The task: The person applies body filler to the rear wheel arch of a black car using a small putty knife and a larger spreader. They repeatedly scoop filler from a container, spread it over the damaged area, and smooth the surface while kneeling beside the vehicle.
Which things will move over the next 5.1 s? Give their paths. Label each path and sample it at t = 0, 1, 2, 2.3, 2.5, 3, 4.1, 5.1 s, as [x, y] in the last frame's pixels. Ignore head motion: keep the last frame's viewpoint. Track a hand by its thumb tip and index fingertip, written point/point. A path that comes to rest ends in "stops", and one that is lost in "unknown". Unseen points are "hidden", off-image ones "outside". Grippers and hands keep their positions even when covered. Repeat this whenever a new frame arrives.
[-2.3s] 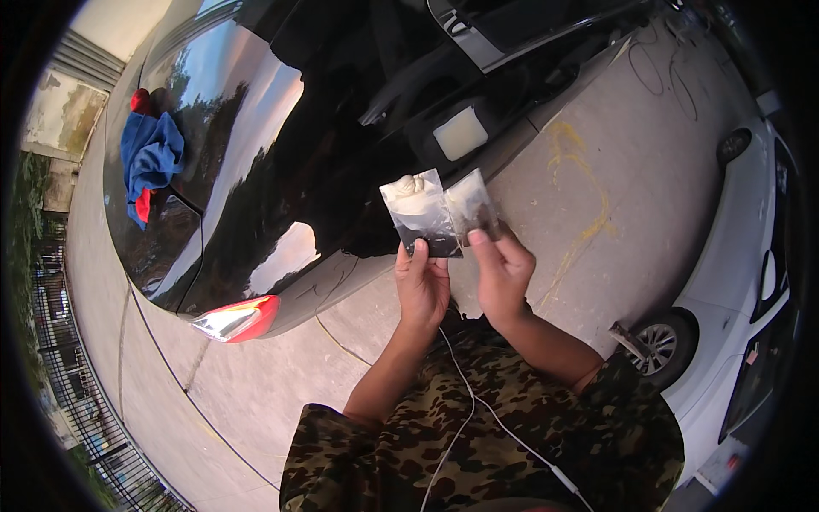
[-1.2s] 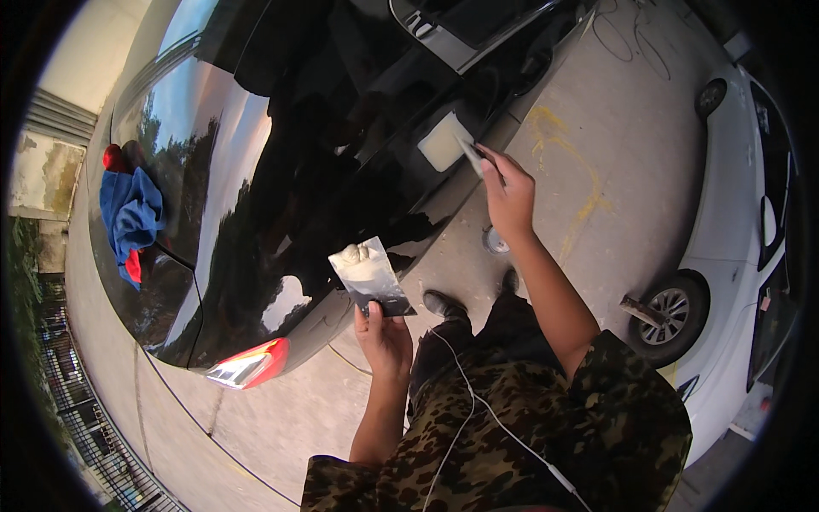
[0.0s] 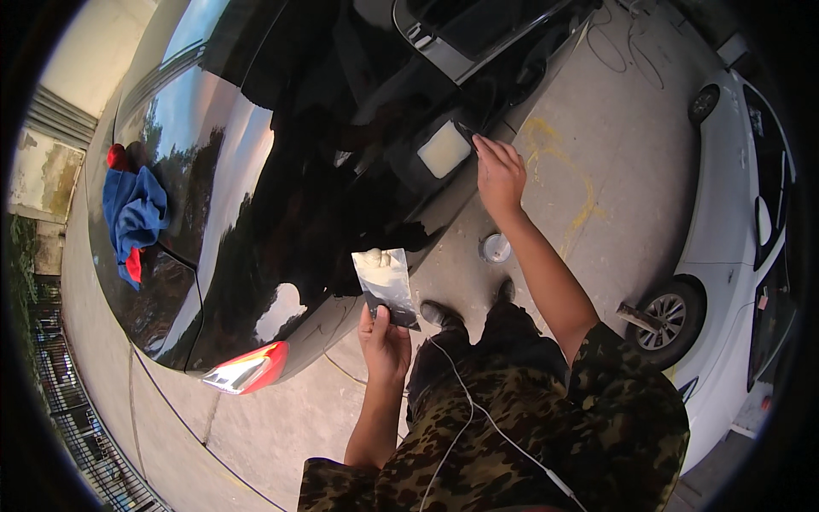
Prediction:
small putty knife with filler: [385, 287] [402, 278] [607, 296] [628, 283] [623, 273] [596, 186] [500, 209] [434, 256]
wide metal spreader: [467, 137] [472, 205] [639, 298] [636, 302] [634, 293] [663, 173] [554, 50] outside
left hand: [379, 309]/[381, 290] [392, 301]/[395, 279] [597, 313]/[596, 287] [618, 301]/[616, 272] [616, 296]/[609, 261] [576, 201]/[580, 178] [498, 247]/[473, 214] [435, 293]/[414, 263]
right hand: [481, 153]/[476, 137] [484, 211]/[476, 198] [653, 290]/[647, 284] [652, 295]/[646, 285] [648, 283]/[641, 272] [663, 192]/[665, 180] [573, 59]/[563, 51] outside

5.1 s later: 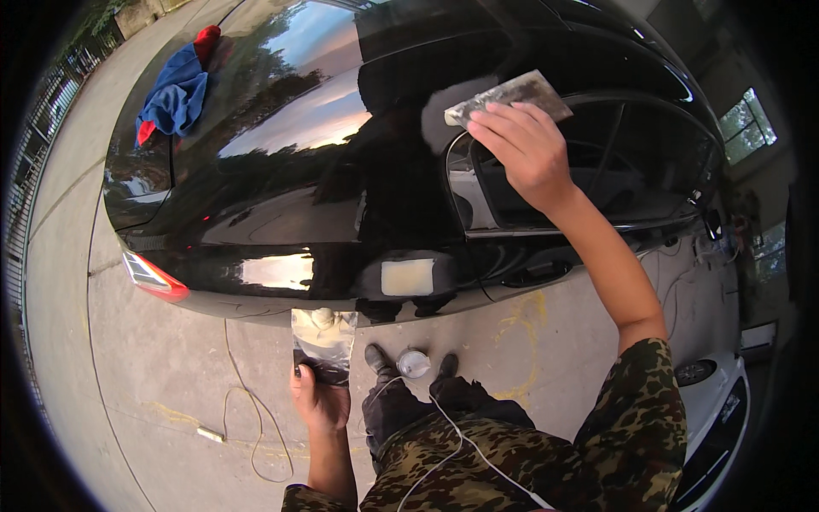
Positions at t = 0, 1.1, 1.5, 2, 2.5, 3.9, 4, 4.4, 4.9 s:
small putty knife with filler: [322, 346] [336, 342] [337, 342] [339, 340] [342, 342] [351, 338] [363, 329] [451, 340] [486, 433]
wide metal spreader: [508, 102] [499, 98] [509, 133] [496, 107] [503, 97] [531, 158] [554, 173] [559, 310] [549, 424]
left hand: [297, 370]/[306, 336] [310, 365]/[317, 331] [311, 365]/[320, 332] [313, 363]/[322, 330] [316, 363]/[326, 331] [321, 356]/[334, 321] [330, 346]/[346, 312] [416, 351]/[436, 314] [460, 446]/[475, 416]
right hand: [492, 141]/[477, 127] [481, 135]/[469, 120] [490, 173]/[477, 159] [477, 148]/[466, 134] [486, 138]/[471, 123] [510, 198]/[499, 187] [539, 211]/[531, 197] [587, 325]/[581, 283] [553, 429]/[548, 416]

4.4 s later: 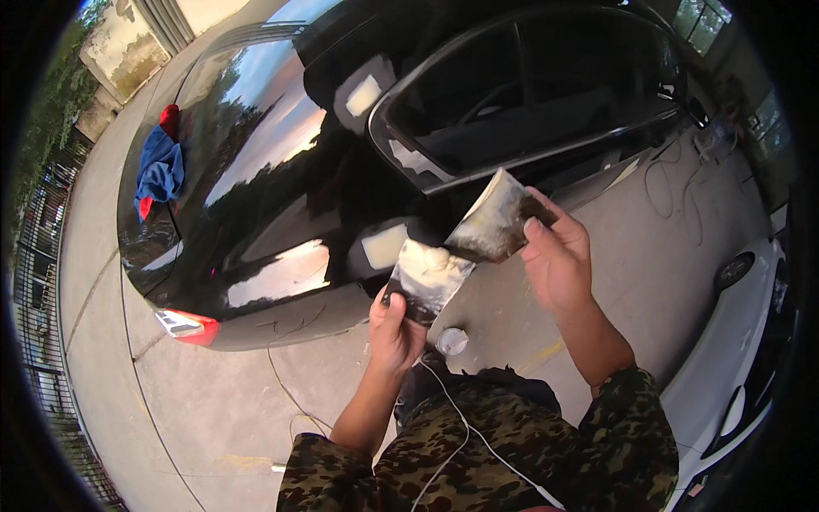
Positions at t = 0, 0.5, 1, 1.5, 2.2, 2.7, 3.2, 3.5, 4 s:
small putty knife with filler: [425, 282] [497, 368] [404, 420] [357, 455] [421, 476] [527, 463] [561, 433] [562, 425] [532, 429]
wide metal spreader: [499, 218] [569, 349] [542, 384] [396, 468] [498, 463] [585, 463] [635, 415] [601, 421] [574, 420]
left hand: [393, 298]/[408, 264] [471, 385]/[480, 353] [383, 434]/[392, 405] [336, 462]/[351, 440] [423, 464]/[429, 471] [527, 459]/[542, 453] [549, 443]/[558, 416] [549, 433]/[557, 414] [512, 437]/[526, 418]
right hand: [531, 222]/[514, 187] [575, 353]/[566, 341] [561, 380]/[552, 366] [407, 480]/[397, 459] [524, 452]/[513, 440] [607, 448]/[597, 435] [645, 420]/[645, 411] [609, 430]/[605, 417] [585, 413]/[579, 415]

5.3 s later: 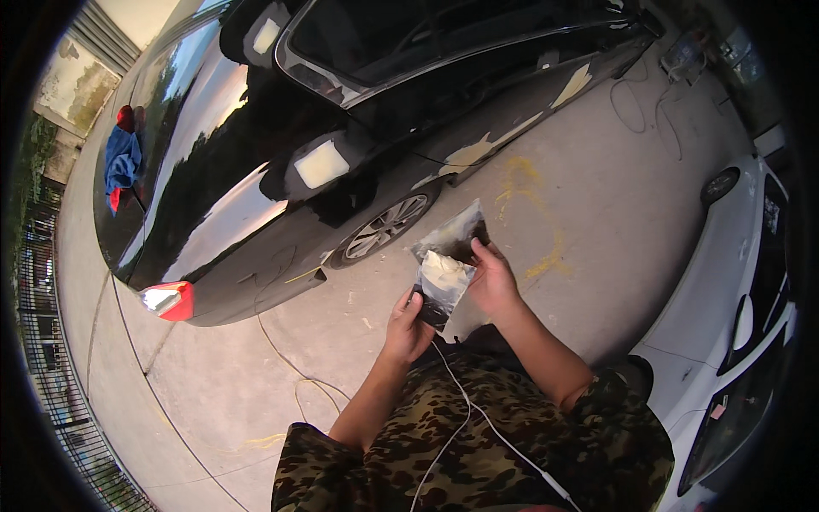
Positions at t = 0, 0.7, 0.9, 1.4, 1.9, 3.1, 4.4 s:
small putty knife with filler: [440, 289] [400, 306] [402, 326] [381, 374] [380, 414] [462, 345] [447, 291]
wide metal spreader: [452, 236] [410, 262] [408, 279] [384, 335] [372, 373] [487, 306] [467, 273]
black car rear door: [467, 83] [467, 83] [467, 83] [476, 85] [522, 121] [570, 171] [570, 171]
left hand: [415, 294]/[432, 276] [386, 318]/[386, 293] [386, 341]/[384, 316] [365, 390]/[366, 364] [371, 436]/[363, 410] [445, 360]/[453, 330] [436, 294]/[447, 282]
right hand: [475, 240]/[470, 238] [503, 226]/[502, 229] [471, 143]/[473, 126] [440, 139]/[447, 113] [561, 222]/[561, 197] [600, 370]/[602, 373] [481, 396]/[478, 394]

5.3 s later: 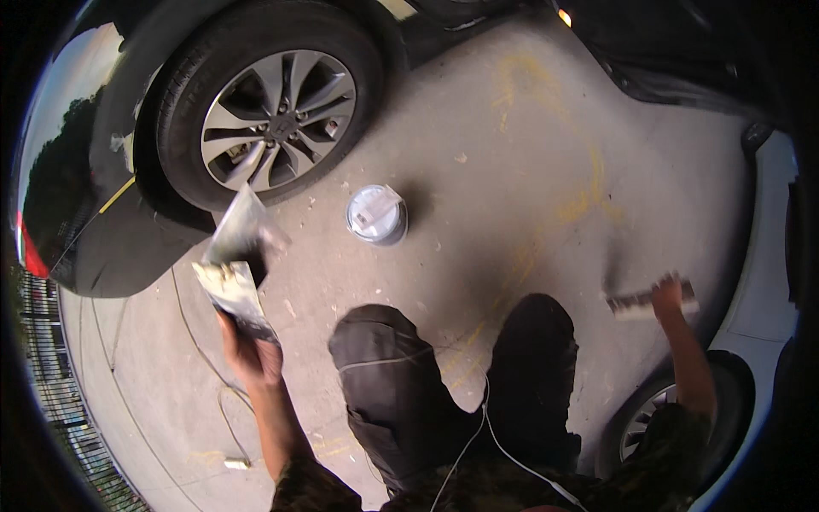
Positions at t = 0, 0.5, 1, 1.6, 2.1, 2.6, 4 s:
small putty knife with filler: [237, 300] [203, 272] [215, 291] [231, 343] [240, 342] [258, 211] [263, 62]
wide metal spreader: [246, 237] [216, 223] [213, 234] [215, 292] [222, 298] [253, 155] [317, 30]
long rusty scraper blade: [650, 302] [412, 101] [395, 109] stops
round filler can: [376, 215] [376, 215] [376, 215] [373, 216] [308, 287] [232, 210] [232, 210]
left hand: [214, 323]/[220, 285] [179, 291]/[191, 259] [201, 322]/[195, 289] [229, 379]/[212, 344] [238, 370]/[221, 343] [236, 241]/[239, 214] [243, 82]/[252, 67]
right hand: [652, 296]/[654, 287] [425, 112]/[429, 111] [395, 110]/[397, 108] [362, 196]/[385, 219] [303, 261]/[326, 273] [300, 127]/[280, 150] [332, 34]/[317, 19]

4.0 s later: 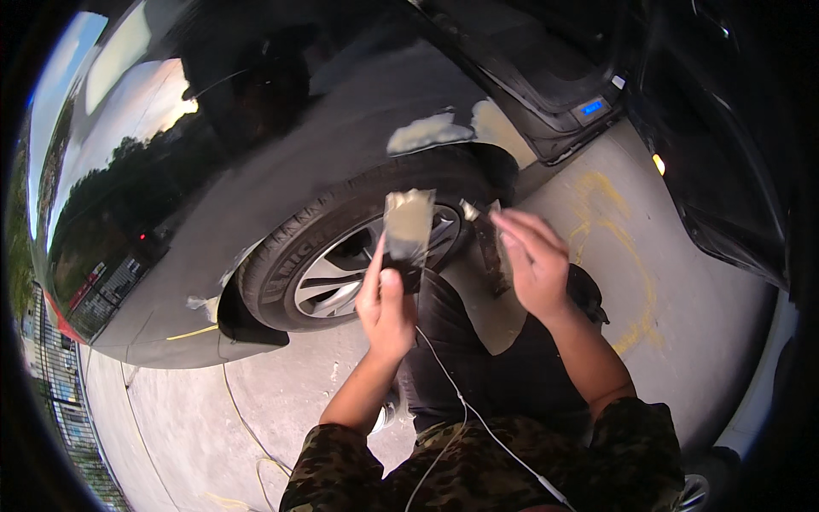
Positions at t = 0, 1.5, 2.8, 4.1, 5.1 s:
small putty knife with filler: [407, 239] [354, 302] [366, 300] [376, 295] [428, 243]
wide metal spreader: [485, 228] [428, 139] [471, 162] [489, 146] [503, 184]
left hand: [387, 271]/[385, 232] [335, 326]/[339, 295] [347, 326]/[349, 293] [357, 321]/[360, 289] [407, 269]/[405, 233]
right hand: [499, 236]/[489, 217] [406, 180]/[396, 165] [453, 185]/[449, 171] [463, 165]/[463, 151] [521, 210]/[517, 190]

